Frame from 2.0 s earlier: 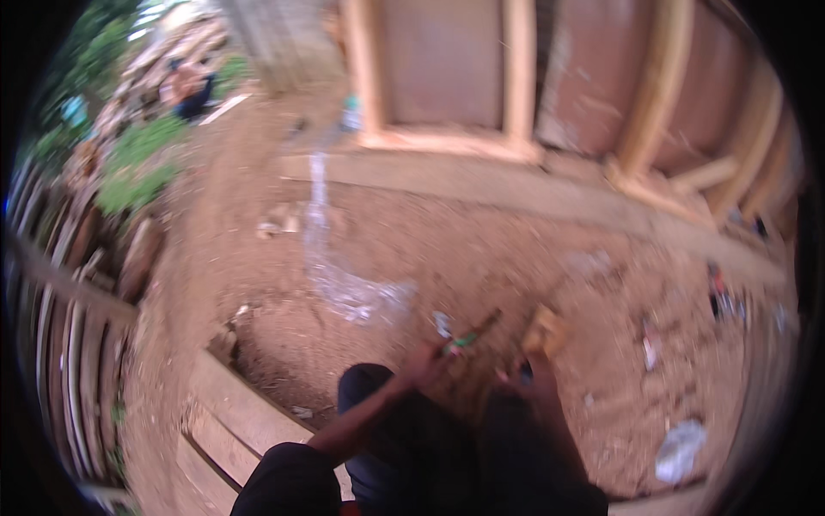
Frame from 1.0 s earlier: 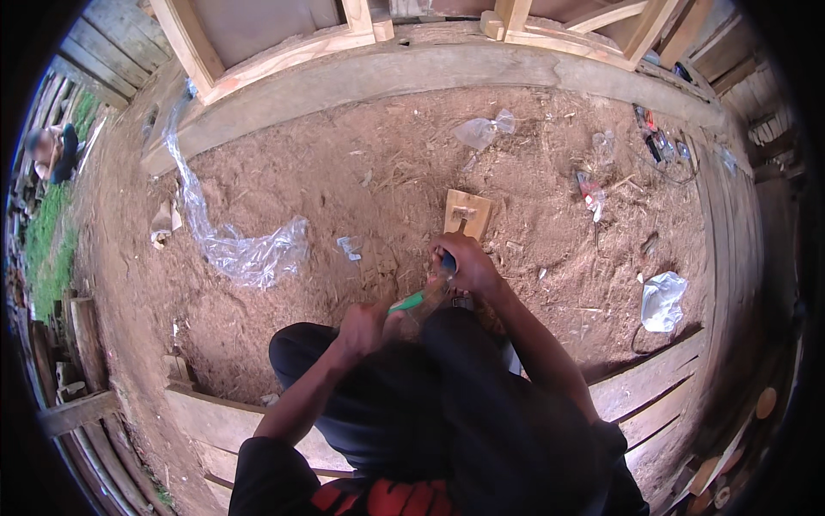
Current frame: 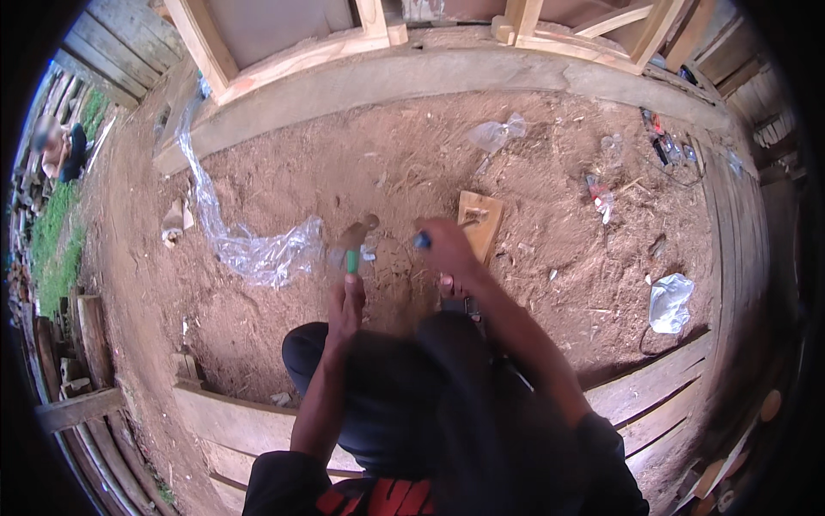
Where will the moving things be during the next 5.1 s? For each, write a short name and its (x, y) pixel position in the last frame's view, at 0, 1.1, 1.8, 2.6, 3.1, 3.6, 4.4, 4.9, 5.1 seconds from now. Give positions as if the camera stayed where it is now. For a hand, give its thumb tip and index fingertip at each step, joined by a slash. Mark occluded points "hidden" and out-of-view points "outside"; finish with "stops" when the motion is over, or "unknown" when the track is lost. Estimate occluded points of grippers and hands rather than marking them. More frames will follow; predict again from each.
claw hammer with green handle: (352, 261) (424, 300) (391, 295) (366, 261) (417, 300) (416, 308) (352, 258) (376, 259) (380, 259)
chisel with blue handle: (445, 232) (468, 249) (466, 253) (449, 258) (468, 244) (467, 245) (433, 254) (471, 255) (467, 250)
left hand: (349, 274)/(360, 298) (425, 323)/(413, 314) (397, 299)/(391, 310) (361, 277)/(372, 301) (413, 316)/(405, 312) (418, 317)/(411, 311) (353, 274)/(367, 299) (370, 275)/(379, 301) (374, 274)/(384, 299)
right hand: (421, 240)/(421, 231) (454, 270)/(455, 253) (451, 277)/(448, 256) (435, 282)/(425, 259) (453, 257)/(454, 240) (452, 260)/(452, 242) (413, 277)/(410, 257) (449, 263)/(460, 263) (446, 257)/(456, 258)

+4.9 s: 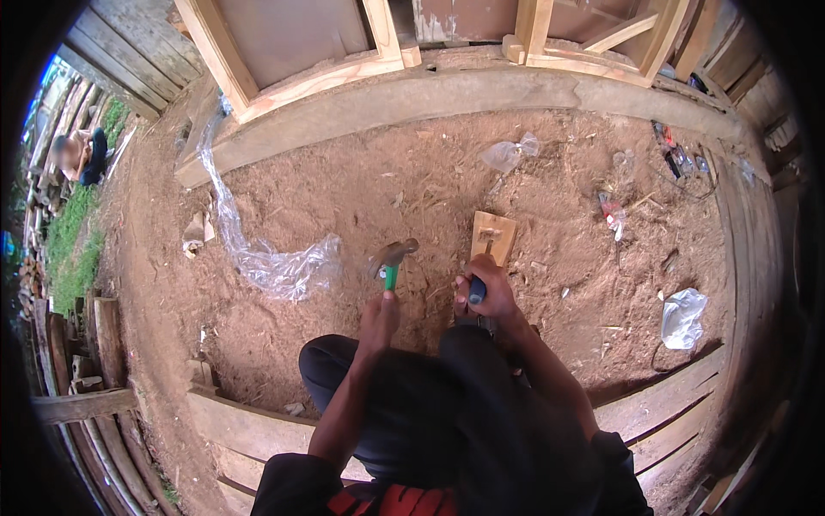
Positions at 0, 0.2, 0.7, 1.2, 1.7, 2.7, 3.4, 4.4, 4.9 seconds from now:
claw hammer with green handle: (391, 276) (394, 276) (376, 288) (375, 309) (383, 297) (404, 296) (398, 298) (343, 307) (357, 290)
chisel with blue handle: (482, 272) (478, 268) (462, 258) (447, 242) (448, 248) (452, 249) (450, 248) (445, 246) (444, 244)
left hand: (385, 291)/(393, 316) (389, 290)/(398, 314) (394, 311)/(397, 313) (389, 330)/(402, 326) (394, 317)/(409, 317) (404, 316)/(418, 324) (401, 318)/(411, 328) (364, 312)/(383, 315) (388, 297)/(402, 311)
right hand: (461, 280)/(472, 280) (458, 275)/(468, 276) (446, 270)/(455, 267) (426, 251)/(428, 239) (427, 257)/(431, 248) (432, 259)/(432, 247) (433, 256)/(430, 247) (423, 260)/(423, 242) (423, 256)/(426, 239)

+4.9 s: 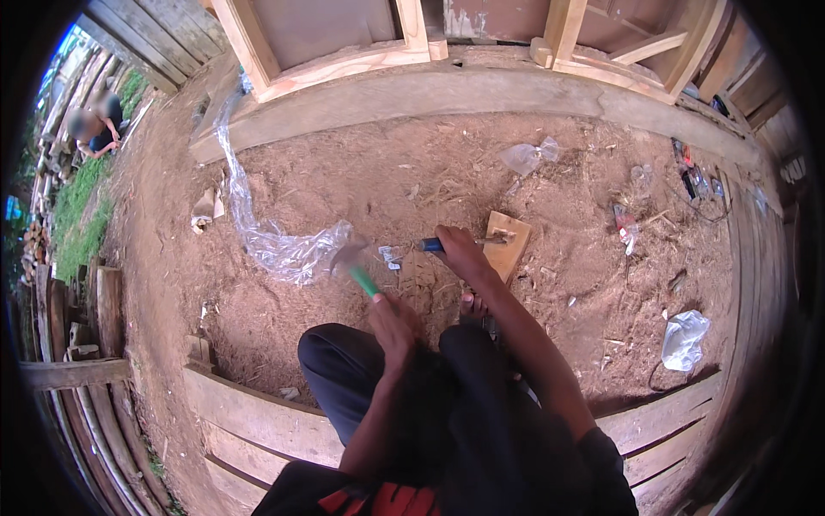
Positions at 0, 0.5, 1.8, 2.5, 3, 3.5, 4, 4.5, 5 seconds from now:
claw hammer with green handle: (365, 280) (379, 281) (365, 285) (374, 282) (377, 280) (459, 185) (563, 173) (547, 185) (538, 147)
chisel with blue handle: (456, 243) (457, 242) (532, 199) (546, 195) (538, 206) (533, 203) (535, 204) (529, 204) (525, 206)
left hand: (395, 290)/(408, 305) (385, 300)/(394, 314) (365, 301)/(382, 311) (374, 296)/(389, 305) (378, 297)/(392, 304) (450, 227)/(445, 219) (538, 201)/(543, 170) (522, 208)/(528, 176) (520, 207)/(522, 175)
right hand: (434, 252)/(438, 236) (428, 250)/(431, 233) (525, 165)/(524, 176) (554, 162)/(553, 166) (541, 177)/(542, 186) (532, 178)/(527, 173) (520, 184)/(517, 187) stops

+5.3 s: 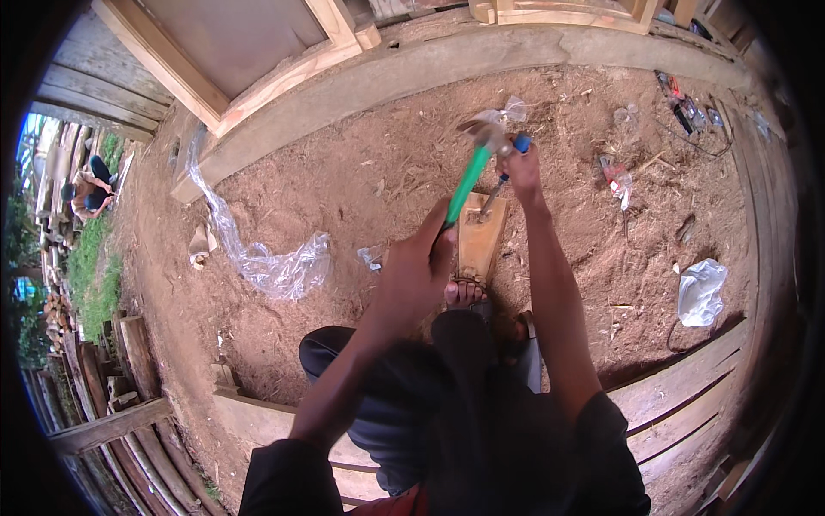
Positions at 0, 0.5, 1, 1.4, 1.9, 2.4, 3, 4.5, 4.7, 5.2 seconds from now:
claw hammer with green handle: (467, 184) (385, 243) (378, 259) (374, 266) (398, 277) (399, 283) (409, 277) (405, 251) (386, 253) (389, 252)
chisel with blue handle: (508, 172) (517, 182) (513, 211) (517, 226) (521, 215) (515, 214) (523, 223) (500, 196) (487, 183) (490, 187)
left hand: (449, 237)/(444, 205) (383, 283)/(377, 263) (377, 298)/(373, 278) (372, 306)/(372, 288) (393, 309)/(397, 299) (400, 315)/(402, 301) (408, 311)/(412, 302) (417, 281)/(415, 284) (401, 283)/(402, 287) (400, 281)/(400, 283)
right hand: (498, 144)/(492, 144) (516, 155)/(511, 154) (506, 200)/(504, 200) (511, 219)/(507, 218) (522, 197)/(517, 197) (515, 198)/(510, 196) (526, 207)/(520, 205) (488, 180)/(487, 178) (474, 164)/(472, 165) (478, 173)/(474, 175)

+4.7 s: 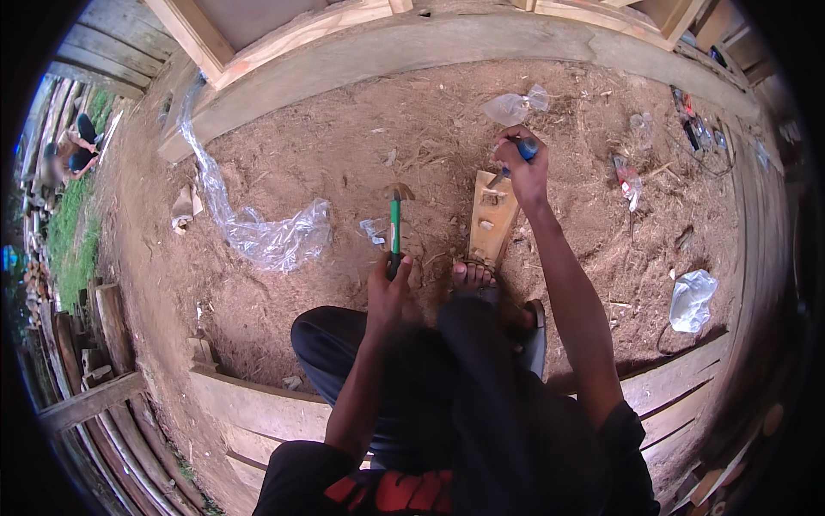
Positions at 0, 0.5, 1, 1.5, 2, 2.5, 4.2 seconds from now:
claw hammer with green handle: (394, 227) (398, 226) (457, 154) (487, 135) (505, 176) (497, 143) (518, 170)
left hand: (409, 260)/(407, 265) (408, 257)/(405, 260) (444, 213)/(434, 193) (473, 206)/(466, 176) (481, 221)/(474, 184) (482, 213)/(471, 176) (488, 213)/(491, 167)
right hand: (501, 143)/(498, 144) (503, 153)/(499, 155) (496, 153)/(493, 156) (484, 152)/(485, 155) (487, 156)/(489, 158) (486, 157)/(487, 159) (491, 153)/(489, 154)

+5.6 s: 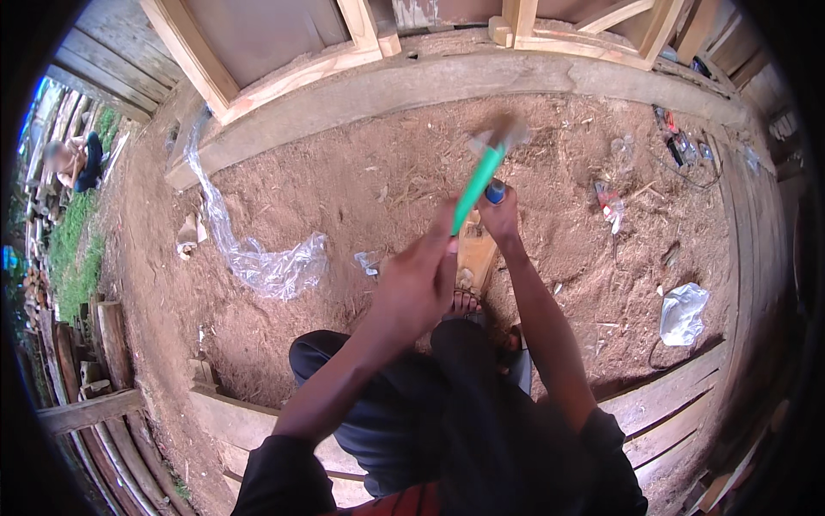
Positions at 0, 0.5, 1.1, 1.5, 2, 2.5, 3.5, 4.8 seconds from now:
claw hammer with green handle: (477, 187) (454, 210) (424, 179) (460, 183) (463, 201) (373, 259) (363, 281) (391, 289)
chisel with blue handle: (491, 201) (491, 203) (487, 201) (480, 199) (488, 199) (487, 178) (516, 235) (501, 268)
left hand: (451, 249)/(447, 201) (429, 244)/(426, 210) (408, 246)/(398, 205) (448, 246)/(439, 210) (440, 241)/(439, 216) (376, 294)/(378, 281) (359, 317)/(368, 306) (392, 329)/(396, 314)
right hand: (477, 189)/(473, 192) (477, 195)/(474, 195) (472, 188)/(468, 187) (466, 190)/(468, 192) (472, 193)/(471, 196) (472, 160)/(469, 165) (512, 228)/(508, 223) (496, 269)/(496, 263)

